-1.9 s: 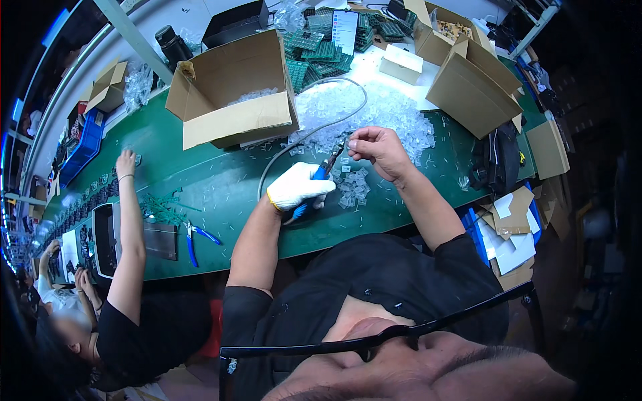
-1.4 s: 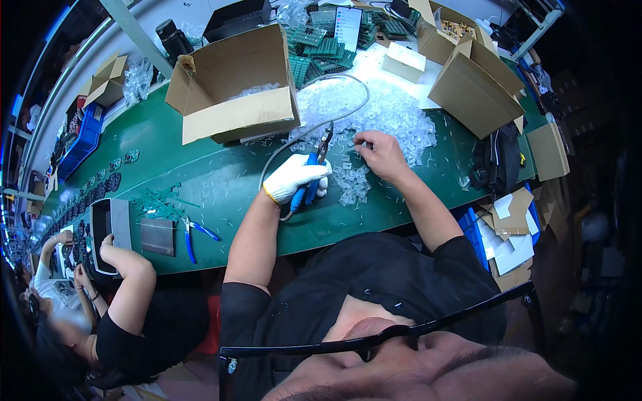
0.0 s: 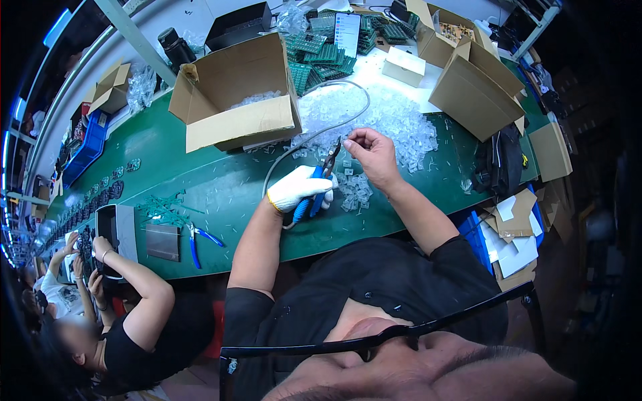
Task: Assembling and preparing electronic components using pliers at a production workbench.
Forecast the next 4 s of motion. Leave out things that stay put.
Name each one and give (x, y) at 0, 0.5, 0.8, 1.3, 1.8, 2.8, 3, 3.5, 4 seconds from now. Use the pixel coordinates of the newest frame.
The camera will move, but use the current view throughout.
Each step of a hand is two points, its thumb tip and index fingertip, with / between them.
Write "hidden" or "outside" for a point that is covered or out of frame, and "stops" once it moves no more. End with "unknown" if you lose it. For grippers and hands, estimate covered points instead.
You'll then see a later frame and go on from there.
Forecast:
small clear plastic part: (343, 140) (350, 144) (348, 162) hidden hidden hidden hidden hidden hidden
left hand: (331, 184)/(333, 185) (328, 177)/(329, 179) (327, 176)/(329, 179) (327, 178)/(330, 180) (324, 179)/(331, 181) (326, 180)/(329, 183) (327, 182)/(331, 184) (333, 185)/(330, 186) (326, 172)/(329, 176)
right hand: (345, 144)/(347, 140) (351, 148)/(352, 146) (350, 166)/(350, 159) (350, 144)/(346, 136) (356, 138)/(351, 132) (352, 148)/(352, 143) (350, 146)/(351, 140) (349, 146)/(350, 140) (359, 154)/(360, 147)

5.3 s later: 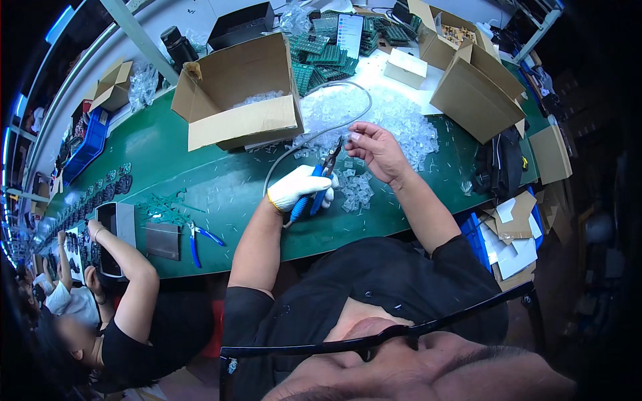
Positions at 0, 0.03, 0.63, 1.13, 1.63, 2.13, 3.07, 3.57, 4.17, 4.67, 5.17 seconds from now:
small clear plastic part: (347, 136) (347, 136) (344, 143) (349, 174) hidden hidden hidden hidden hidden hidden hidden
small clear plastic part: hidden hidden hidden hidden (353, 149) (348, 138) (346, 139) (346, 144) (345, 165) hidden hidden
right hand: (355, 136)/(349, 129) (353, 137)/(348, 129) (347, 147)/(346, 140) (351, 174)/(352, 167) (358, 151)/(355, 145) (355, 139)/(350, 130) (349, 142)/(349, 128) (347, 148)/(347, 134) (350, 169)/(347, 156) (349, 146)/(349, 140) (356, 144)/(354, 139)

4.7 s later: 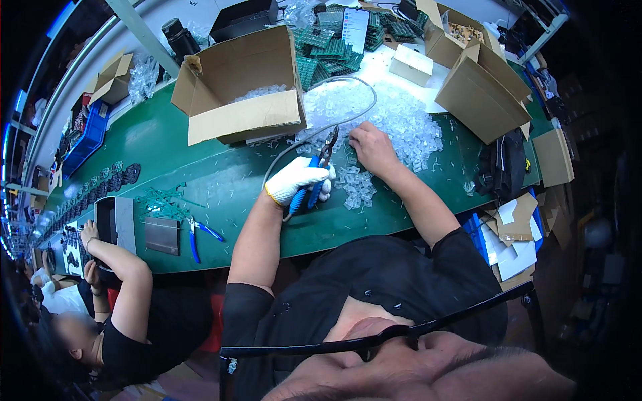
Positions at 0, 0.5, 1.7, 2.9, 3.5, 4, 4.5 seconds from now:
left hand: (327, 174)/(331, 176) (328, 179)/(333, 181) (330, 185)/(336, 185) (330, 181)/(337, 182) (334, 182)/(332, 184) (330, 182)/(333, 183) (336, 185)/(333, 185)

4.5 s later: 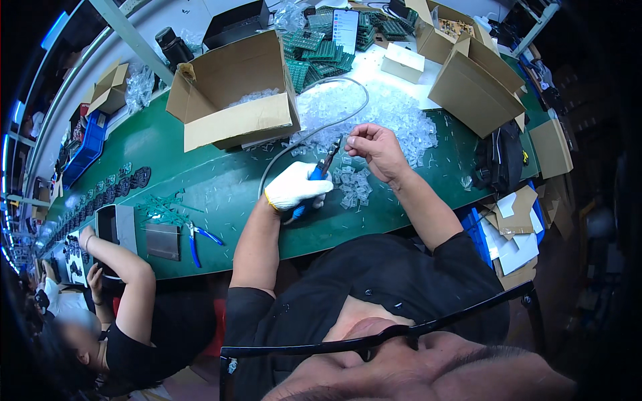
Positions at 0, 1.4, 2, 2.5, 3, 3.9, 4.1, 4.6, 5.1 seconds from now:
blue-handled cutting pliers with cord: (319, 173) (312, 166) (317, 172) (319, 174) (309, 164) (300, 156) (302, 156) (313, 170) (314, 171)
small clear plastic part: hidden (354, 127) (343, 141) (340, 144) (347, 157) hidden hidden hidden hidden
small clear plastic part: hidden hidden hidden hidden hidden hidden (326, 146) (344, 139) (340, 138)
left hand: (333, 186)/(329, 186) (319, 171)/(325, 173) (324, 179)/(330, 182) (327, 183)/(330, 185) (317, 167)/(322, 171) (302, 162)/(316, 164) (305, 163)/(318, 165) (319, 176)/(327, 179) (320, 178)/(327, 180)
right hand: (350, 140)/(350, 135) (356, 134)/(352, 124) (350, 141)/(346, 133) (343, 147)/(344, 138) (347, 158)/(347, 152) (330, 151)/(325, 144) (333, 149)/(329, 140) (346, 140)/(341, 130) (345, 138)/(341, 130)

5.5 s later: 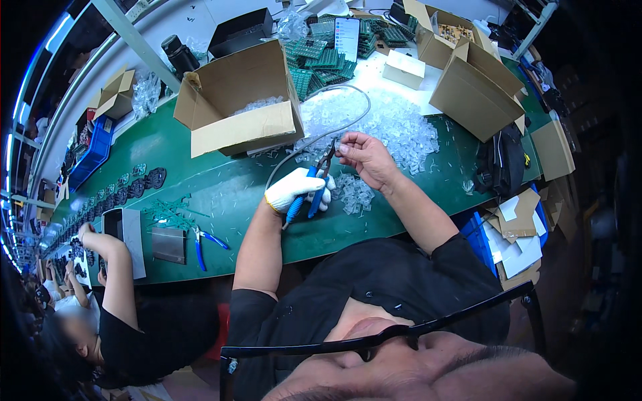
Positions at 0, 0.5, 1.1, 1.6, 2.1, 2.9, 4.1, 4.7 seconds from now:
small clear plastic part: (338, 146) (338, 146) (347, 160) hidden hidden hidden hidden hidden
small clear plastic part: hidden hidden hidden (344, 148) (339, 143) (347, 166) hidden hidden
small clear plastic part: hidden hidden hidden hidden hidden hidden (343, 146) (349, 175)
right hand: (342, 147)/(341, 140) (339, 150)/(341, 143) (347, 167)/(347, 159) (347, 156)/(344, 143) (341, 148)/(344, 137) (349, 172)/(348, 163) (347, 149)/(345, 142) (350, 175)/(350, 171)

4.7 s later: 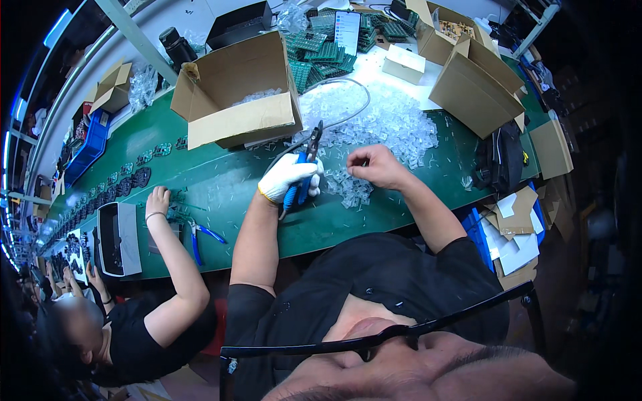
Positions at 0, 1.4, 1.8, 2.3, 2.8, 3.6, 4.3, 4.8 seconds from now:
blue-handled cutting pliers with cord: (307, 161) (316, 171) (316, 171) (317, 171) (317, 171) (306, 163) (305, 158) (307, 165)
small clear plastic part: hidden (344, 133) (343, 137) (340, 140) (340, 140) (345, 158) hidden hidden
left hand: (318, 168)/(321, 170) (321, 179)/(328, 180) (321, 178)/(329, 179) (323, 178)/(329, 179) (325, 180)/(329, 181) (313, 168)/(319, 169) (307, 165)/(316, 165) (312, 171)/(322, 171)
right hand: (349, 169)/(349, 164) (349, 137)/(339, 127) (350, 139)/(343, 130) (342, 145)/(341, 136) (341, 146)/(341, 138) (346, 161)/(345, 150) (329, 154)/(320, 147) (346, 144)/(342, 138)

